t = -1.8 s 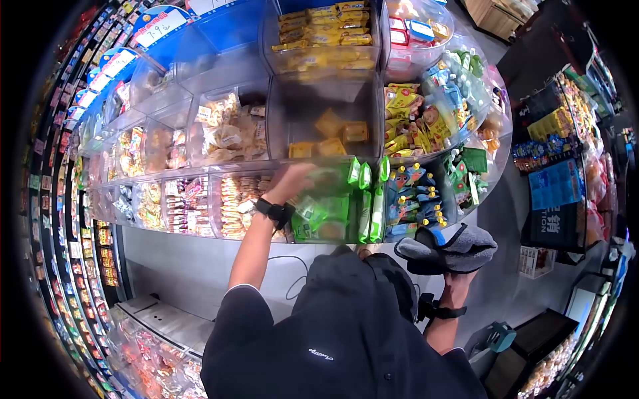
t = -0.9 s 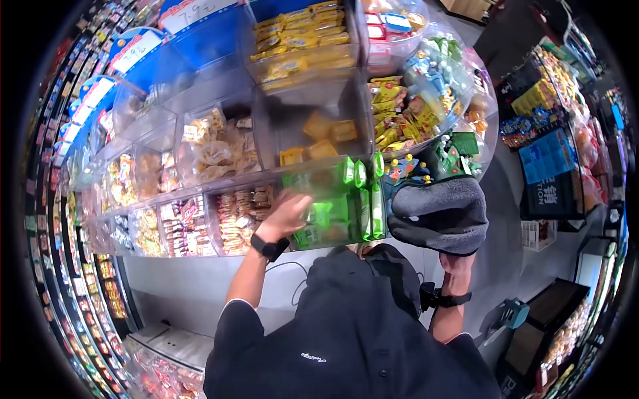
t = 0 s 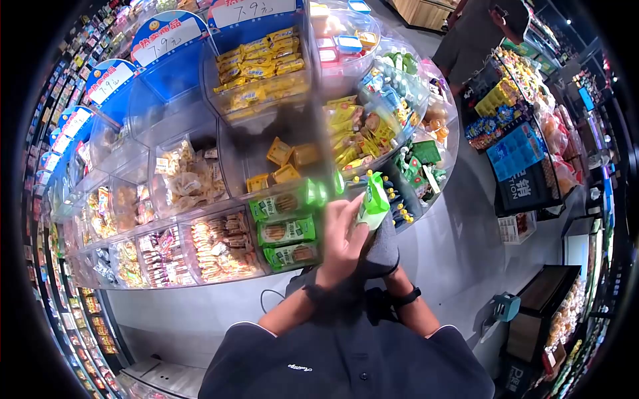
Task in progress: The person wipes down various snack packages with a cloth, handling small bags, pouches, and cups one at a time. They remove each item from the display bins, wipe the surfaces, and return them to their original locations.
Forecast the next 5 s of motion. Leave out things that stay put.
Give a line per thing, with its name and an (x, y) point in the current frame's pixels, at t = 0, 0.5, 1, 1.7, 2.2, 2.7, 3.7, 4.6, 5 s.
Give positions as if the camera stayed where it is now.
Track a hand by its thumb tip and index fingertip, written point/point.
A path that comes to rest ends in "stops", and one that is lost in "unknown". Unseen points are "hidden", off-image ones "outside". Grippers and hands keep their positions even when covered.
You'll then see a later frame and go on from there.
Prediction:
blue and gray cleaning cloth: (379, 249) (396, 245) (368, 263) (370, 263) (401, 257) (406, 244) (379, 210) (359, 215) (382, 206)
green biscuit package: (372, 204) (381, 219) (369, 234) (342, 230) (289, 224) (289, 228) (283, 230) stops
left hand: (364, 225)/(361, 199) (376, 250)/(366, 218) (357, 258)/(344, 227) (342, 259)/(312, 226) (281, 240)/(275, 216) (287, 234)/(289, 216) (357, 233)/(372, 219) (317, 229)/(310, 194) (322, 213)/(322, 204)
right hand: (352, 238)/(357, 214) (371, 237)/(380, 212) (338, 268)/(337, 247) (350, 266)/(347, 249) (395, 249)/(402, 235) (395, 237)/(400, 228) (381, 220)/(379, 197) (411, 228)/(416, 204) (437, 200)/(438, 188)

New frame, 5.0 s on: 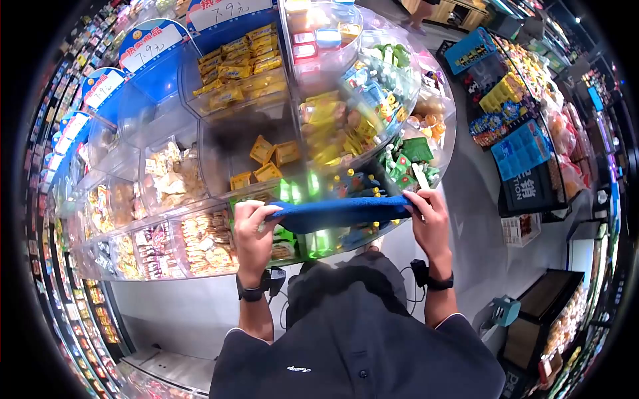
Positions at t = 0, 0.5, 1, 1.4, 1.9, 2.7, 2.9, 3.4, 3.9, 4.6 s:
blue and gray cleaning cloth: (341, 212) (407, 193) (440, 202) (455, 180) (474, 181) (453, 178) (458, 182) (467, 192) (466, 178) (450, 183)
blue pouch with yellow cap: (348, 214) (348, 214) (348, 214) (348, 214) (348, 214) (458, 189) (463, 188) (474, 158) (472, 166) (445, 183)
left hand: (278, 218)/(277, 209) (398, 192)/(393, 189) (483, 226)/(490, 217) (471, 233)/(471, 220) (346, 218)/(343, 206) (460, 180)/(452, 176) (460, 180)/(452, 174) (462, 169)/(449, 151) (472, 174)/(427, 149) (446, 193)/(438, 178)
right hand: (410, 207)/(409, 194) (439, 178)/(440, 169) (435, 205)/(426, 202) (444, 191)/(437, 185) (465, 180)/(460, 169) (444, 199)/(441, 187) (445, 195)/(442, 186) (465, 173)/(446, 161) (451, 196)/(443, 177) (434, 184)/(427, 169)

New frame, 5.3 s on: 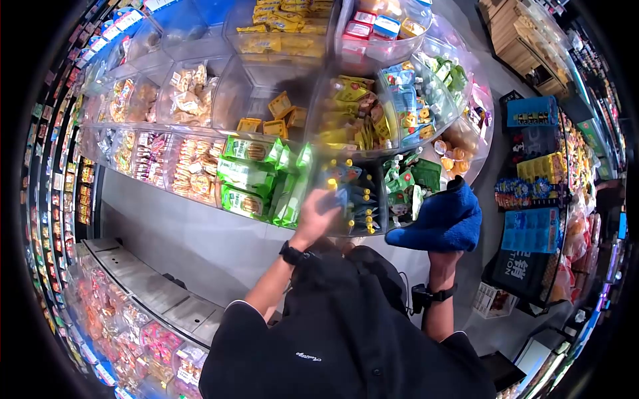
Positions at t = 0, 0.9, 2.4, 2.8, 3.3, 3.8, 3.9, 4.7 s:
blue and gray cleaning cloth: (444, 220) (443, 252) (506, 197) (510, 191) (519, 210) (527, 195) (526, 196) (525, 202)
green pouch with white cap: hidden hidden (426, 195) (494, 187) (524, 193) (532, 204) (534, 203) (531, 196)
left hand: (340, 209)/(335, 196) (342, 194)/(347, 178) (416, 210)/(416, 210) (477, 199)/(473, 189) (508, 207)/(499, 185) (512, 209)/(500, 185) (511, 207)/(499, 182) (515, 214)/(509, 192)
right hand: (430, 215)/(448, 197) (465, 263)/(460, 241) (520, 197)/(505, 185) (504, 198)/(503, 174) (505, 202)/(509, 180) (515, 193)/(512, 181) (519, 185)/(512, 174) (517, 196)/(515, 189)

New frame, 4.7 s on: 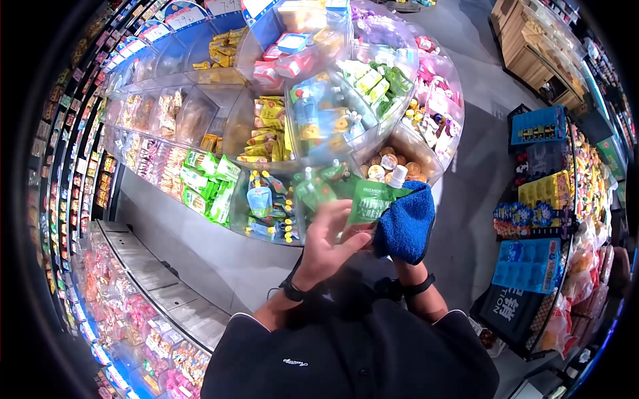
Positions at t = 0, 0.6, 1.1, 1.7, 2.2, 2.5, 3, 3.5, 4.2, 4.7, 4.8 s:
blue and gray cleaning cloth: (406, 222) (423, 256) (398, 237) (380, 240) (398, 223) (394, 226) (403, 259) (372, 243) (318, 215) (327, 236) (322, 237)
green pouch with white cap: (370, 209) (394, 241) (360, 254) (345, 220) (315, 201) stops
light blue pouch with white cap: hidden hidden hidden hidden hidden hidden (312, 126) (309, 124) (303, 188) (316, 204) (315, 205)
left hand: (365, 235)/(354, 203) (368, 237)/(369, 214) (356, 238)/(364, 215) (345, 244)/(346, 223) (318, 212)/(317, 203) (309, 202)/(306, 187) (320, 128)/(300, 108) (307, 137)/(303, 113) (294, 212)/(295, 183) (298, 212)/(297, 190) (299, 213)/(293, 192)
right hand: (382, 211)/(388, 203) (374, 255)/(377, 227) (374, 229)/(374, 218) (360, 241)/(367, 214) (412, 214)/(411, 202) (391, 218)/(397, 215) (410, 258)/(414, 246) (370, 233)/(375, 229) (297, 208)/(309, 189) (300, 218)/(313, 195) (295, 216)/(312, 193)

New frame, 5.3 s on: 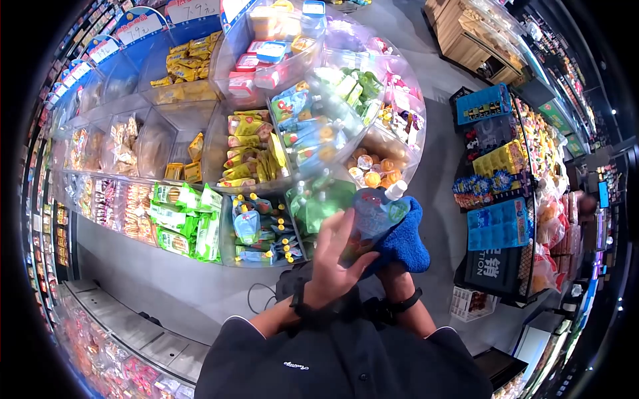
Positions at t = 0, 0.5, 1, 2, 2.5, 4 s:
blue and gray cleaning cloth: (404, 242) (390, 234) (409, 233) (426, 246) (442, 197) (446, 150)
light blue pouch with white cap: (371, 223) (361, 236) (321, 183) (309, 132) stops
light blue pouch with white cap: hidden hidden hidden hidden (323, 144) (425, 149)
left hand: (375, 254)/(353, 208) (372, 265)/(366, 215) (328, 199)/(326, 180) (324, 155)/(322, 148) (329, 148)/(328, 143) (447, 163)/(423, 143)
right hand: (372, 227)/(372, 210) (363, 239)/(374, 208) (406, 222)/(411, 213) (435, 235)/(430, 226) (447, 186)/(437, 183) (436, 167)/(431, 139)

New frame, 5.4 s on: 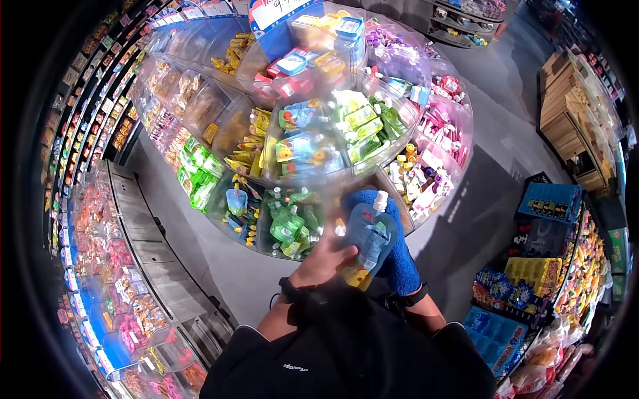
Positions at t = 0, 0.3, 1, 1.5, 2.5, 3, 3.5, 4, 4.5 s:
blue and gray cleaning cloth: (397, 254) (400, 255) (406, 231) (430, 252) (434, 254) (433, 256) (394, 247) (377, 257) (353, 242)
light blue pouch with white cap: (367, 239) (372, 247) (355, 224) (295, 171) (306, 150) stops
light blue pouch with white cap: hidden hidden hidden hidden hidden (292, 168) (344, 214) (348, 252) (324, 226)
left hand: (357, 247)/(347, 214) (360, 255)/(352, 215) (349, 240)/(350, 222) (284, 171)/(290, 167) (294, 169)/(290, 164) (280, 167)/(281, 164) (331, 227)/(328, 223) (342, 283)/(350, 250) (321, 262)/(319, 234)
right hand: (375, 213)/(364, 203) (364, 227)/(360, 206) (398, 220)/(402, 215) (415, 234)/(429, 243) (424, 241)/(434, 249) (425, 243)/(435, 249) (370, 253)/(380, 219) (354, 242)/(357, 228) (333, 235)/(339, 222)

